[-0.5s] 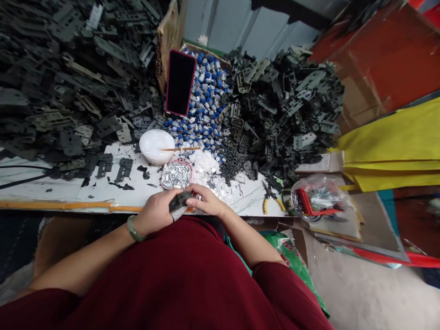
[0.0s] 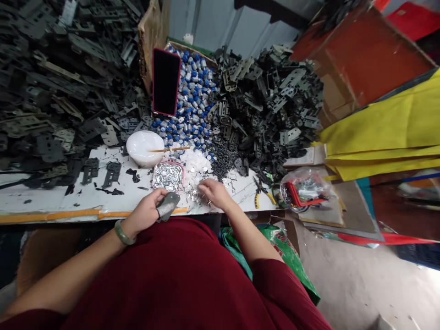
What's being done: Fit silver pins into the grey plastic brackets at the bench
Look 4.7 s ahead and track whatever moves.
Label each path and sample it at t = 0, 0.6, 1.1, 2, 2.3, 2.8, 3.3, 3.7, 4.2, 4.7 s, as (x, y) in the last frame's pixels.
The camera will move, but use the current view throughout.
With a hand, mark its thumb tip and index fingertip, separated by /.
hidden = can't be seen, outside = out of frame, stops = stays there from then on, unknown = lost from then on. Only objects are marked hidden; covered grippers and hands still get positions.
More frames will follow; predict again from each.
grey plastic bracket: (168, 207) (171, 206) (164, 202) (169, 200) (168, 204) (170, 205) (175, 207) (174, 214) (174, 213) (178, 212)
dark grey plastic cover plate: (169, 203) (172, 202) (165, 199) (169, 198) (169, 202) (171, 202) (175, 206) (174, 213) (174, 212) (178, 211)
left hand: (176, 206)/(175, 199) (180, 204)/(176, 198) (173, 195)/(173, 190) (173, 205)/(175, 196) (176, 194)/(177, 194) (177, 194)/(179, 194) (175, 209)/(175, 204) (178, 216)/(175, 213) (175, 212)/(171, 213) (176, 216)/(176, 212)
right hand: (200, 185)/(200, 187) (210, 178)/(209, 178) (177, 193)/(175, 192) (174, 194)/(175, 196) (207, 182)/(208, 185) (194, 187)/(190, 186) (178, 195)/(180, 197) (184, 205)/(182, 207) (177, 205)/(181, 206) (177, 226)/(180, 209)

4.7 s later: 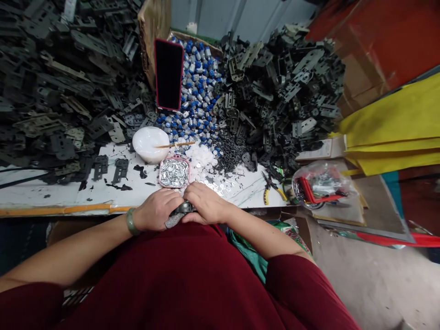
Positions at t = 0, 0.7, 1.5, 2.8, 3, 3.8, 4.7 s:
grey plastic bracket: (183, 208) (171, 188) (154, 198) hidden hidden hidden hidden
dark grey plastic cover plate: (183, 207) (171, 186) (154, 197) hidden hidden hidden hidden
grey plastic bracket: (120, 171) (120, 171) (120, 171) (167, 186) (165, 186) (166, 188) (173, 194)
left hand: (181, 212)/(181, 208) (171, 175)/(172, 179) (159, 184)/(158, 186) (174, 182)/(170, 179) (173, 182)/(168, 180) (173, 188)/(167, 184) (180, 193)/(175, 188)
right hand: (182, 223)/(185, 205) (176, 182)/(179, 197) (159, 208)/(157, 192) (180, 173)/(179, 174) (177, 169)/(177, 172) (176, 183)/(177, 185) (208, 174)/(207, 175)

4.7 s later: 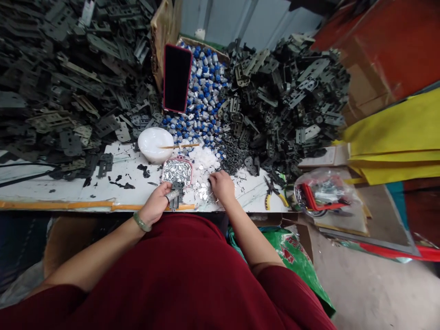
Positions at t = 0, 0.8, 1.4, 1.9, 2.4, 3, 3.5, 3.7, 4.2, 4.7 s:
grey plastic bracket: (175, 194) (180, 199) (181, 199) (181, 203) (181, 204) (178, 192) (177, 196) (179, 197) stops
left hand: (182, 194)/(178, 188) (186, 197)/(180, 193) (188, 198)/(182, 193) (187, 202)/(182, 197) (187, 204)/(184, 197) (182, 189)/(175, 184) (182, 193)/(177, 189) (184, 195)/(179, 189) (189, 198)/(187, 187) (183, 198)/(185, 189)
right hand: (210, 177)/(209, 178) (185, 194)/(185, 195) (207, 175)/(206, 178) (186, 192)/(186, 193) (222, 157)/(218, 158) (181, 191)/(180, 189) (237, 178)/(233, 178) (242, 178)/(240, 180) (196, 187)/(197, 190) (191, 190)/(192, 192)

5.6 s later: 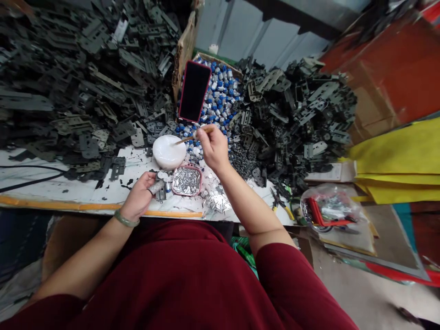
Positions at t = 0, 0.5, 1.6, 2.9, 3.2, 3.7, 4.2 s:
grey plastic bracket: (160, 188) (160, 196) (179, 218) (192, 209) (191, 212) (189, 210) (194, 208)
thin wooden stick: (192, 138) (204, 166) (197, 155) stops
left hand: (167, 184)/(158, 177) (164, 191)/(164, 184) (187, 211)/(188, 203) (198, 212)/(197, 202) (199, 215)/(195, 204) (197, 204)/(198, 196) (200, 212)/(196, 201)
right hand: (199, 127)/(198, 133) (221, 146)/(217, 153) (262, 181)/(265, 183) (195, 204)/(197, 206) (224, 192)/(226, 198) (200, 201)/(195, 200) (203, 196)/(203, 197)

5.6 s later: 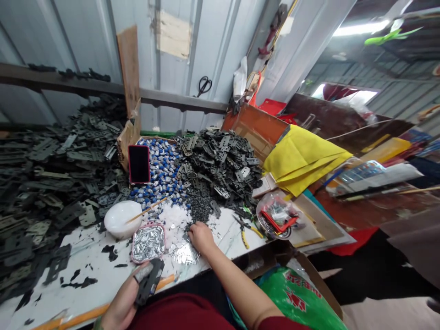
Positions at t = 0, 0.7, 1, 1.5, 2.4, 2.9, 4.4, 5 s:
grey plastic bracket: (149, 283) (141, 278) (153, 280) (149, 286) (150, 291) (151, 275) (134, 267) (126, 264)
dark grey plastic cover plate: (149, 280) (140, 275) (153, 277) (149, 284) (150, 290) (151, 272) (134, 266) (127, 262)
left hand: (154, 265)/(157, 260) (146, 266)/(151, 252) (155, 278)/(160, 271) (144, 282)/(150, 279) (143, 294)/(157, 278) (145, 285)/(151, 269) (142, 251)/(140, 249) (128, 254)/(130, 249)
right hand: (190, 232)/(190, 234) (158, 256)/(155, 256) (155, 258)/(155, 257) (153, 275)/(154, 266) (156, 278)/(155, 271) (142, 298)/(151, 272) (125, 285)/(128, 265) (159, 260)/(159, 248)

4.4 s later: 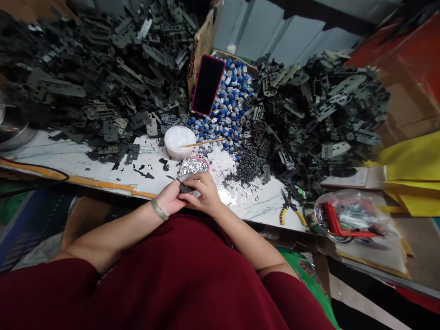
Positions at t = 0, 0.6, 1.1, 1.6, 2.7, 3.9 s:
grey plastic bracket: (186, 188) (179, 182) (166, 168) (169, 172) (185, 191) hidden
dark grey plastic cover plate: (186, 187) (180, 181) (167, 166) (170, 171) (186, 189) hidden
yellow-handled pliers: (288, 206) (288, 206) (288, 206) (290, 207) (273, 207) (208, 212)
left hand: (193, 179)/(192, 177) (182, 175)/(184, 173) (165, 152)/(167, 160) (166, 161)/(169, 163) (182, 188)/(189, 183) unknown
right hand: (178, 197)/(182, 184) (204, 193)/(206, 184) (249, 195)/(248, 195) (277, 213)/(294, 212) (278, 216)/(283, 211) (216, 214)/(216, 199)

